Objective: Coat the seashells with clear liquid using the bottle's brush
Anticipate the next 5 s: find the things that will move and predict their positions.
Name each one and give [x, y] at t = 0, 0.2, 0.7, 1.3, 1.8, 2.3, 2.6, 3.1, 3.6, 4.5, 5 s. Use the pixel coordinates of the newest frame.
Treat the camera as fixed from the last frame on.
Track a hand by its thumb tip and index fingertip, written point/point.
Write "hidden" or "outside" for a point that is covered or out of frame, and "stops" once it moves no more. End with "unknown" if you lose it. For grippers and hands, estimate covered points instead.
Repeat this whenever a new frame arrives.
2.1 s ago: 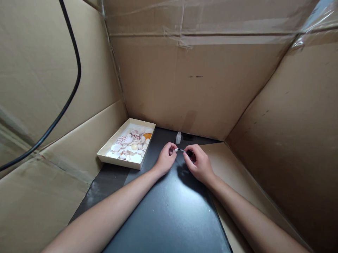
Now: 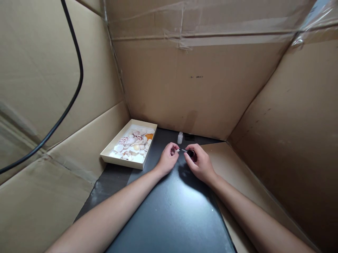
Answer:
black bottle cap with brush: [187, 152] [187, 152] [189, 151] [189, 150] [188, 152] [186, 152] [188, 149] [191, 120] [186, 124] [182, 130] [182, 131]
right hand: [186, 154]/[186, 152] [186, 154]/[186, 152] [186, 153]/[187, 151] [186, 153]/[186, 152] [186, 153]/[186, 151] [185, 154]/[185, 153] [187, 152]/[185, 151] [190, 122]/[189, 120] [186, 125]/[182, 123] [182, 132]/[178, 129] [181, 133]/[178, 130]

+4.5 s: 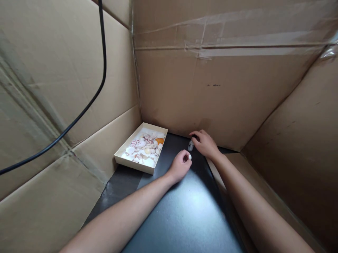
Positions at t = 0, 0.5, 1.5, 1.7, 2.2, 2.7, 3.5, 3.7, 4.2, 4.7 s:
black bottle cap with brush: [194, 137] [194, 138] [199, 133] [198, 132] [206, 136] [205, 150] [201, 154] stops
right hand: [194, 138]/[190, 136] [193, 139]/[189, 137] [199, 133]/[195, 131] [198, 134]/[194, 132] [206, 136]/[202, 134] [202, 152]/[200, 149] [200, 156]/[197, 152] stops

